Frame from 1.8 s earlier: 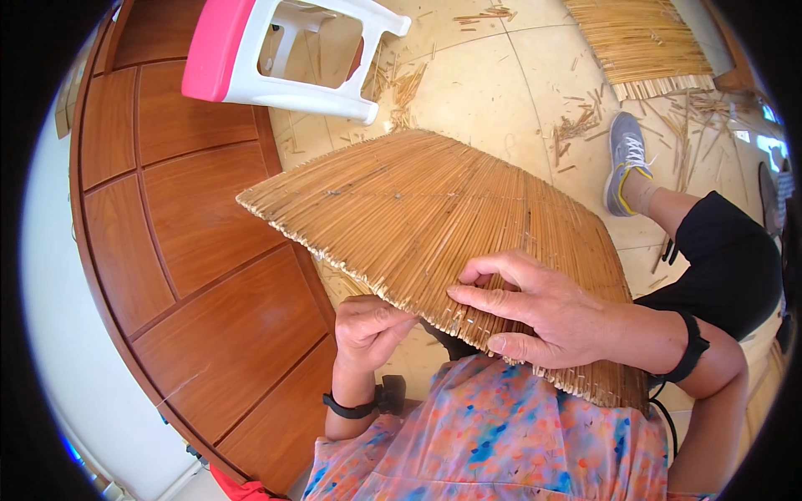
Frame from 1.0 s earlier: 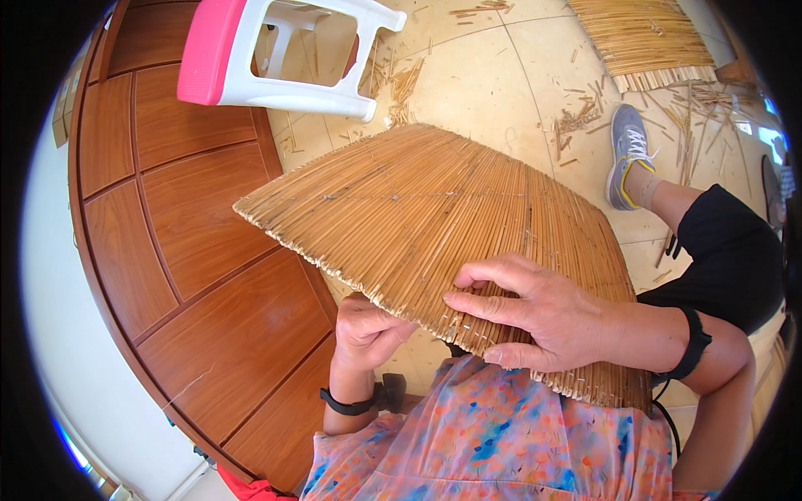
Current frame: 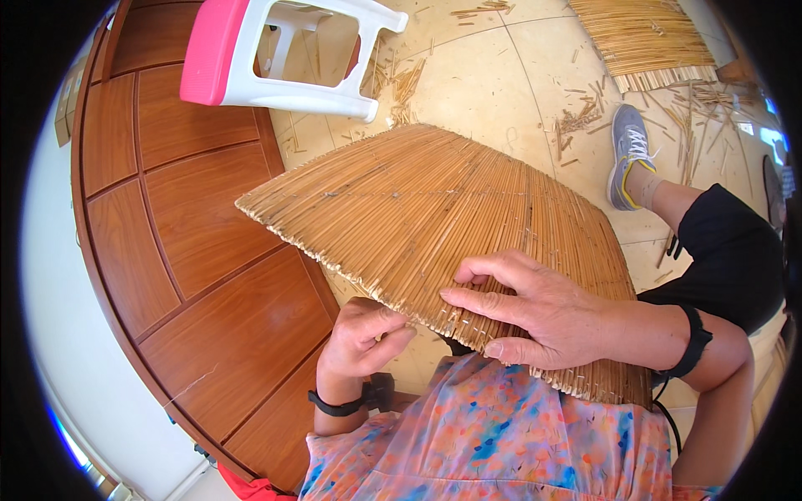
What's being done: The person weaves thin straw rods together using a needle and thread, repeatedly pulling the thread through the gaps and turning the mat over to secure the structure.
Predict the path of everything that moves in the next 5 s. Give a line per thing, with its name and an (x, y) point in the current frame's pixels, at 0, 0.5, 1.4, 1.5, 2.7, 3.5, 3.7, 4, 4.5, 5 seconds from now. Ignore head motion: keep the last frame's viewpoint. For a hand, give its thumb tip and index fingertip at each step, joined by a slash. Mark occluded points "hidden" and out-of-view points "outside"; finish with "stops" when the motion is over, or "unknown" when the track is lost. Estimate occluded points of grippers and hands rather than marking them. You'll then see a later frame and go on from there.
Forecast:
large woven straw mat: (451, 230) (452, 231) (448, 232) (444, 236) (131, 335) (322, 127) (325, 115) (329, 109) (327, 88) (336, 82)
needle with white thread: hidden hidden (436, 327) (425, 310) hidden hidden hidden hidden (484, 239) (508, 225)
left hand: (409, 327)/(420, 311) (415, 323)/(420, 317) (414, 303)/(405, 282) (349, 285)/(314, 260) (205, 403)/(193, 404) (423, 269)/(412, 269) (442, 273)/(430, 262) (449, 203)/(442, 189) (471, 221)/(465, 215) (456, 177)/(483, 163)
right hand: (483, 356)/(446, 295) (481, 356)/(447, 297) (489, 345)/(452, 288) (499, 342)/(467, 281) (327, 246)/(221, 281) (485, 153)/(480, 157) (474, 158)/(472, 158) (465, 175)/(462, 159) (458, 186)/(466, 173) (454, 185)/(474, 172)

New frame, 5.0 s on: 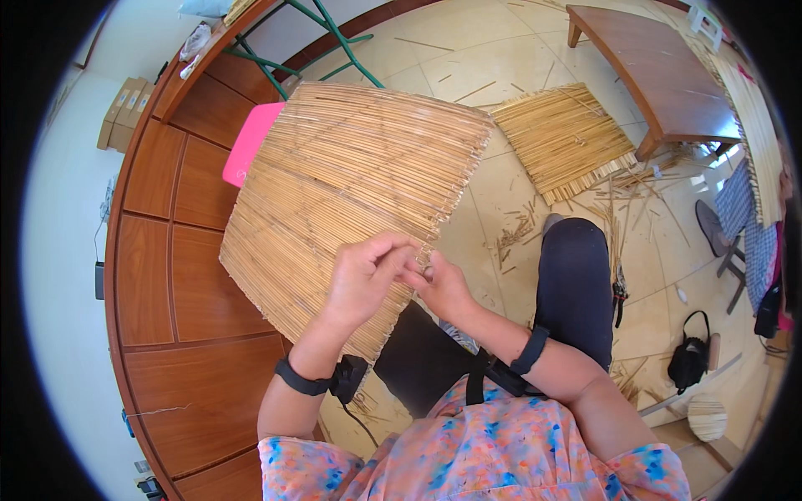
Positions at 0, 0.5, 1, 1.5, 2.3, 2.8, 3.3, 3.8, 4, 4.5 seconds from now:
needle with white thread: (417, 254) (399, 239) (392, 271) (388, 270) stops
left hand: (401, 246)/(414, 240) (381, 243)/(390, 233) (366, 286)/(376, 274) (371, 290)/(380, 282) (371, 291)/(375, 287) (369, 292)/(374, 288) (368, 291)/(375, 285) (365, 291)/(381, 278) stops
right hand: (410, 274)/(424, 267) (413, 272)/(423, 262) (407, 284)/(418, 261) (406, 283)/(417, 267) (405, 285)/(416, 270) stops

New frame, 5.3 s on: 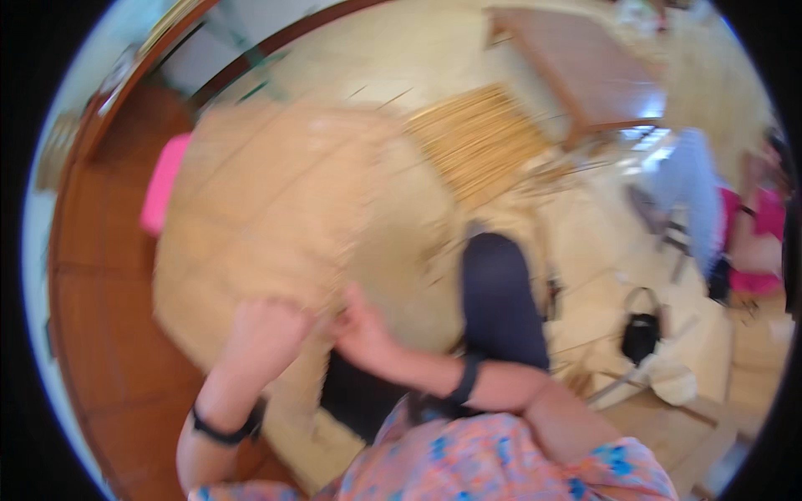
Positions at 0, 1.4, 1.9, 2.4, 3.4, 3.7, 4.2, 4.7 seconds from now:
large woven straw mat: (266, 232) (349, 205) (361, 353) (366, 354) (358, 347) stops
left hand: (296, 326)/(299, 324) (353, 268)/(363, 251) (372, 372)/(374, 362) (364, 414)/(365, 409) stops
right hand: (329, 320)/(334, 296) (388, 260)/(397, 239) (414, 369)/(397, 357) (415, 409)/(382, 397) (417, 418)/(376, 399) stops

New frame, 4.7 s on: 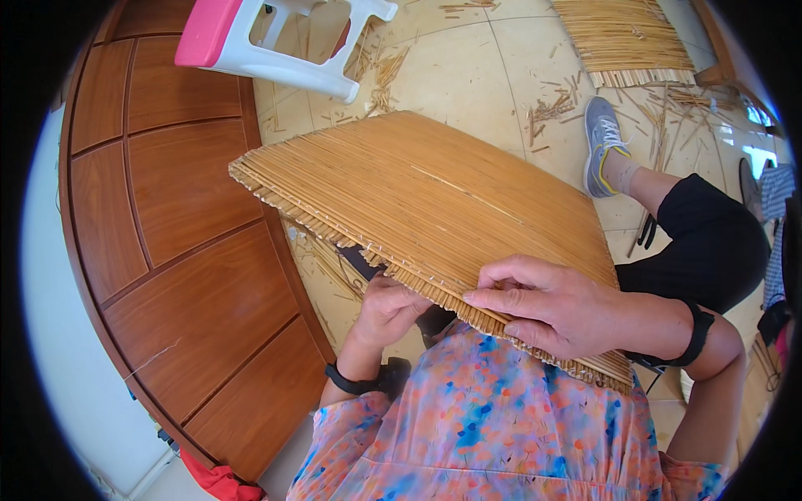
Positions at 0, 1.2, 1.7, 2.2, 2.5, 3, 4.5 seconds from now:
large woven straw mat: (449, 218) (448, 218) (447, 218) (441, 225) (457, 233) (495, 203) (370, 62)
left hand: (437, 299)/(440, 293) (423, 297)/(420, 295) (437, 296)/(435, 296) (391, 300)/(372, 280) (393, 243)/(414, 221) (421, 259)/(425, 245) (454, 200)/(441, 167)
right hand: (508, 330)/(468, 300) (507, 330)/(467, 300) (505, 333)/(466, 304) (537, 306)/(506, 287) (606, 374)/(585, 351) (622, 321)/(565, 275) (503, 126)/(498, 111)

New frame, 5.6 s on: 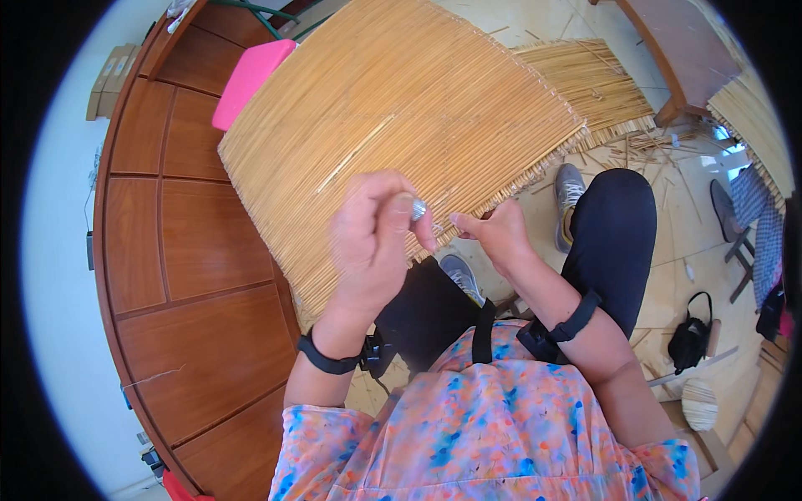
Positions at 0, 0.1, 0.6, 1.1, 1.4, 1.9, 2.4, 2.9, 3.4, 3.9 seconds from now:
needle with white thread: (432, 228) (429, 232) (388, 239) (419, 242) (419, 240) (422, 240) (421, 240) (422, 239) (440, 229) (439, 231)
left hand: (402, 196)/(406, 193) (387, 196)/(392, 194) (366, 246)/(368, 239) (399, 252)/(407, 244) (398, 251)/(408, 242) (397, 252)/(408, 246) (394, 254)/(402, 251) (397, 251)/(406, 247) (421, 246)/(416, 248) (417, 220)/(420, 218)
right hand: (451, 217)/(453, 205) (450, 214)/(452, 207) (448, 219)/(449, 215) (447, 225)/(450, 221) (446, 225)/(450, 220) (446, 226)/(450, 221) (445, 229)/(449, 220) (445, 229)/(449, 223) (450, 228)/(452, 226) (476, 168)/(467, 174)

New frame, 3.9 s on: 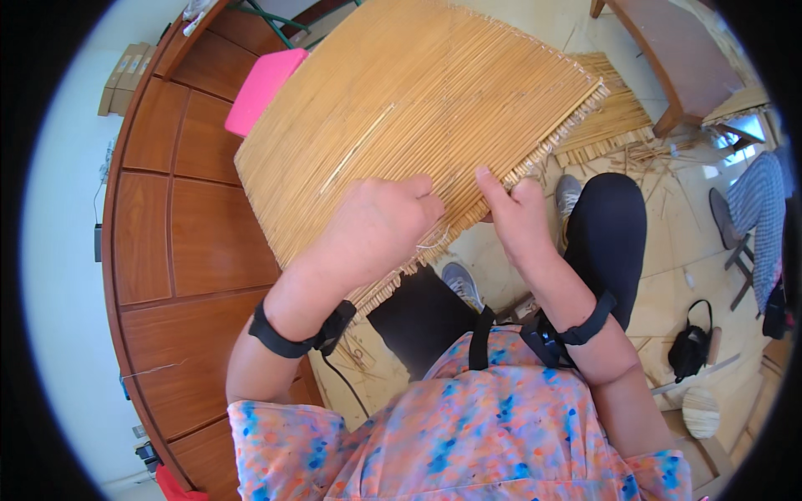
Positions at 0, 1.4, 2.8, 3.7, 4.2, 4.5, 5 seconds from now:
large woven straw mat: (401, 132) (425, 251) (406, 254) stops
needle with white thread: (439, 229) (411, 275) hidden hidden hidden hidden (392, 317)
left hand: (419, 219)/(422, 217) (402, 277)/(404, 270) (397, 322)/(389, 319) (388, 327)/(393, 309) (386, 318)/(390, 308) (386, 319)/(389, 308) (380, 323)/(380, 318)
right hand: (475, 173)/(467, 179) (358, 238)/(383, 236) (430, 320)/(403, 288) (434, 320)/(403, 285) stops

